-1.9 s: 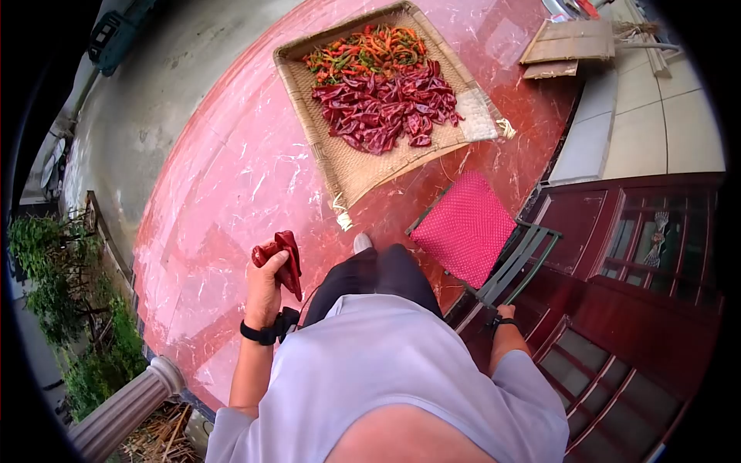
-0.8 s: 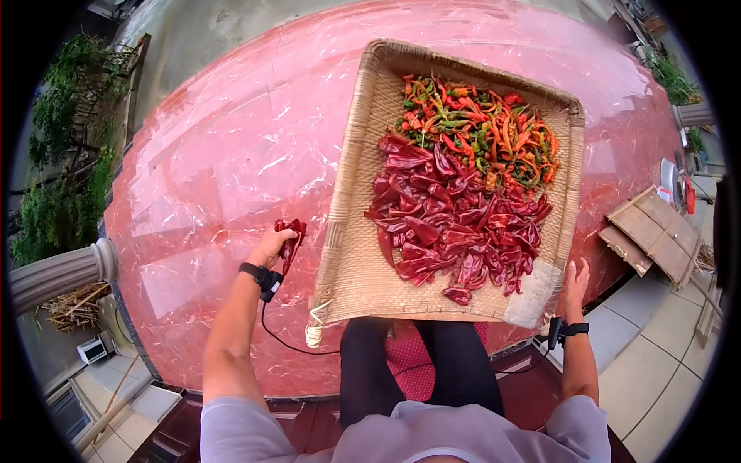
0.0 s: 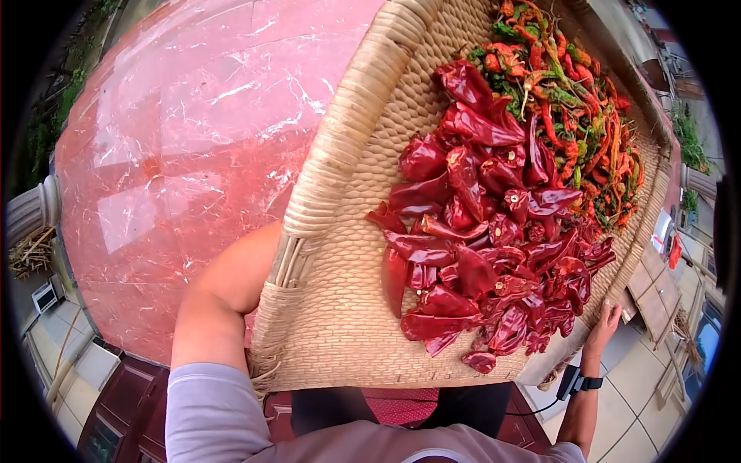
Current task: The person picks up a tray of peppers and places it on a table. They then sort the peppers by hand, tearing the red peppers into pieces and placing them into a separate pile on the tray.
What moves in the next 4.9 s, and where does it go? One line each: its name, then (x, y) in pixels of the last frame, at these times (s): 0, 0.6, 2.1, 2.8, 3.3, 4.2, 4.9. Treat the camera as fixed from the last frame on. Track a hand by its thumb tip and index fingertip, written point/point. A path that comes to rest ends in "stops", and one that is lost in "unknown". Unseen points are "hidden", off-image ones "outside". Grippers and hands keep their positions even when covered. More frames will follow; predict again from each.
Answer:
woven wicker tray: (492, 203) (483, 205) (532, 226) (517, 179) (535, 246) stops
handful of dried red peppers: hidden hidden (373, 437) outside (509, 406) (476, 367) (489, 376)
pile of dark red dried peppers: (486, 231) (478, 239) (523, 356) (514, 270) (502, 443) stops
left hand: (344, 198)/(350, 200) (340, 189)/(345, 188) (390, 440)/(392, 428) outside (517, 414)/(529, 402) (485, 373)/(495, 359) (496, 375)/(509, 375)
right hand: (610, 301)/(609, 298) (610, 293)/(608, 292) (601, 286)/(611, 282) (608, 302)/(626, 296) (498, 412)/(517, 392) (561, 388)/(581, 382) (535, 339)/(541, 333)

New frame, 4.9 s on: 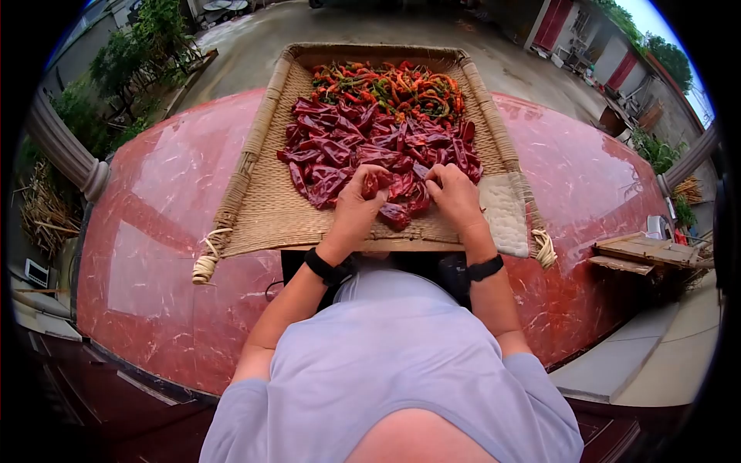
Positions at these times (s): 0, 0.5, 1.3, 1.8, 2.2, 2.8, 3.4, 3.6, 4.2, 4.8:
pile of dark red dried peppers: (376, 153) (370, 153) (357, 148) (353, 148) (343, 149) (339, 148) (338, 149) (336, 148) (332, 147) (340, 145)
left hand: (388, 193)/(386, 173) (410, 227)/(421, 209) (337, 161)/(327, 126) (310, 215)/(304, 161) (315, 194)/(303, 163) (309, 202)/(306, 165) (411, 229)/(435, 212) (421, 230)/(436, 213) (374, 203)/(372, 194) (367, 187)/(381, 177)
right hand: (430, 182)/(431, 176) (431, 152)/(444, 140) (455, 134)/(465, 126) (443, 155)/(442, 153) (406, 149)/(398, 148) (421, 142)/(426, 127) (460, 158)/(460, 147) (467, 179)/(463, 169) (400, 173)/(402, 156) (481, 164)/(486, 159)

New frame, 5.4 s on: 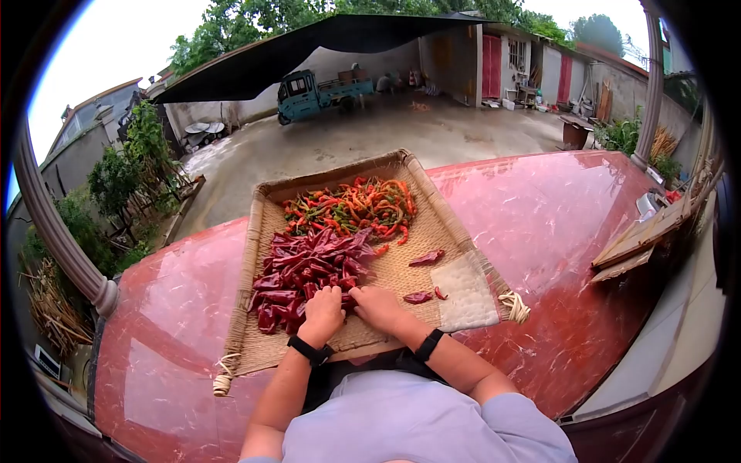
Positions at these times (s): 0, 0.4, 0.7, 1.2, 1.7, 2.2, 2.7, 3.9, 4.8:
dried red pepper: hidden (355, 285) (414, 254) (407, 258) (407, 258) (407, 258) (407, 258) hidden hidden
left hand: (342, 310)/(337, 298) (339, 301)/(336, 297) (334, 300)/(335, 291) (332, 300)/(330, 286) (344, 310)/(337, 294) (341, 307)/(338, 296) (345, 311)/(341, 298) (344, 310)/(335, 302) (370, 322)/(362, 302)
right hand: (355, 308)/(354, 295) (366, 286)/(366, 281) (405, 261)/(407, 252) (373, 296)/(370, 282) (375, 282)/(375, 270) (415, 262)/(420, 248) (377, 287)/(379, 261) (393, 279)/(392, 266) (366, 277)/(372, 262)

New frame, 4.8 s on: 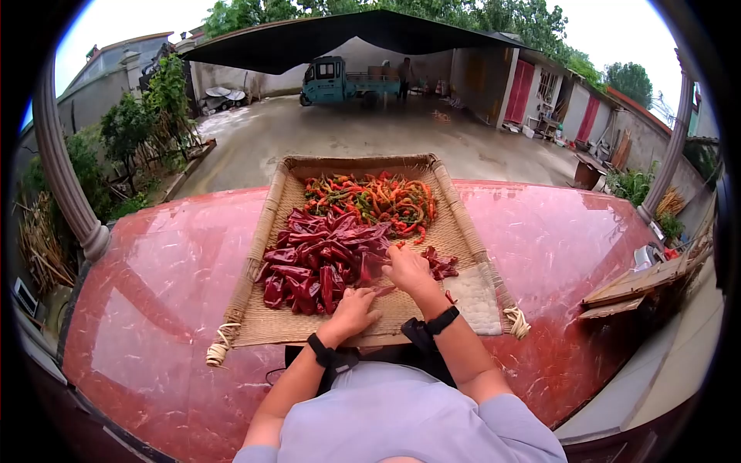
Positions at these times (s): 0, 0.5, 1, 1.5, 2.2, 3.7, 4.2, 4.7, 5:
dried red pepper: hidden hidden hidden hidden hidden (352, 259) (421, 245) (450, 255) hidden
left hand: (380, 313)/(375, 293) (379, 316)/(378, 297) (379, 314)/(376, 297) (379, 314)/(377, 298) (377, 312)/(375, 292) (344, 269)/(351, 243) (348, 267)/(350, 256) stops
right hand: (384, 268)/(392, 255) (380, 273)/(377, 259) (414, 266)/(414, 253) (413, 258)/(410, 243) (393, 288)/(388, 274) (365, 270)/(364, 259) (429, 255)/(431, 243) (407, 249)/(411, 228) (385, 248)/(382, 231)

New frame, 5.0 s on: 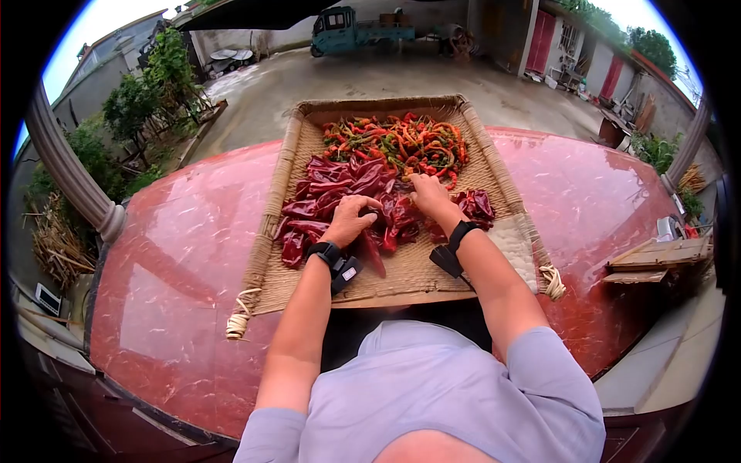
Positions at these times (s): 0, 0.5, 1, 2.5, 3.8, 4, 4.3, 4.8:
right hand: (414, 195)/(411, 177) (424, 196)/(425, 190) (420, 228)/(403, 207) (394, 222)/(391, 203) (412, 194)/(402, 181) (417, 191)/(412, 185) (420, 202)/(417, 191) (454, 181)/(454, 169)

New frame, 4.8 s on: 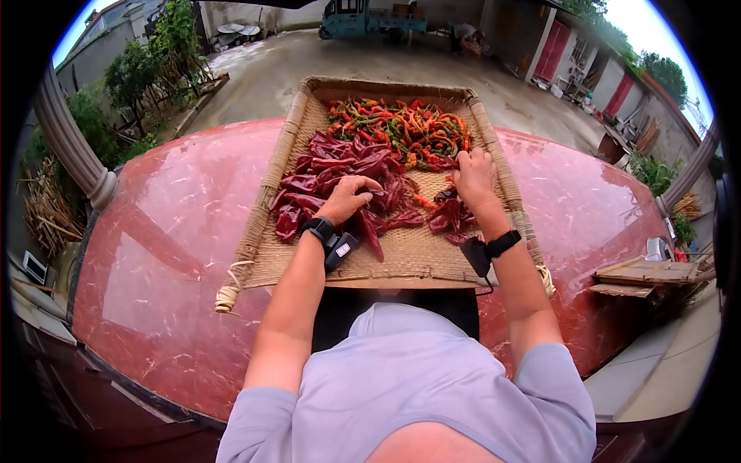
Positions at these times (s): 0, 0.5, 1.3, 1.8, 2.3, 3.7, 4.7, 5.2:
long dried red pepper: (372, 237) (372, 237) (372, 237) (372, 237) (372, 237) (375, 240) (391, 198) (482, 198)
left hand: (369, 197)/(378, 191) (370, 197)/(376, 189) (370, 198)/(379, 190) (369, 197)/(378, 189) (371, 198)/(380, 190) (362, 240)/(380, 223) (392, 203)/(391, 202) (367, 229)/(374, 211)
right hand: (459, 170)/(459, 159) (399, 198)/(383, 191) (409, 226)/(409, 214) (457, 185)/(452, 177) (402, 172)/(399, 152) (423, 188)/(420, 174) (408, 212)/(404, 208) (476, 198)/(487, 186)

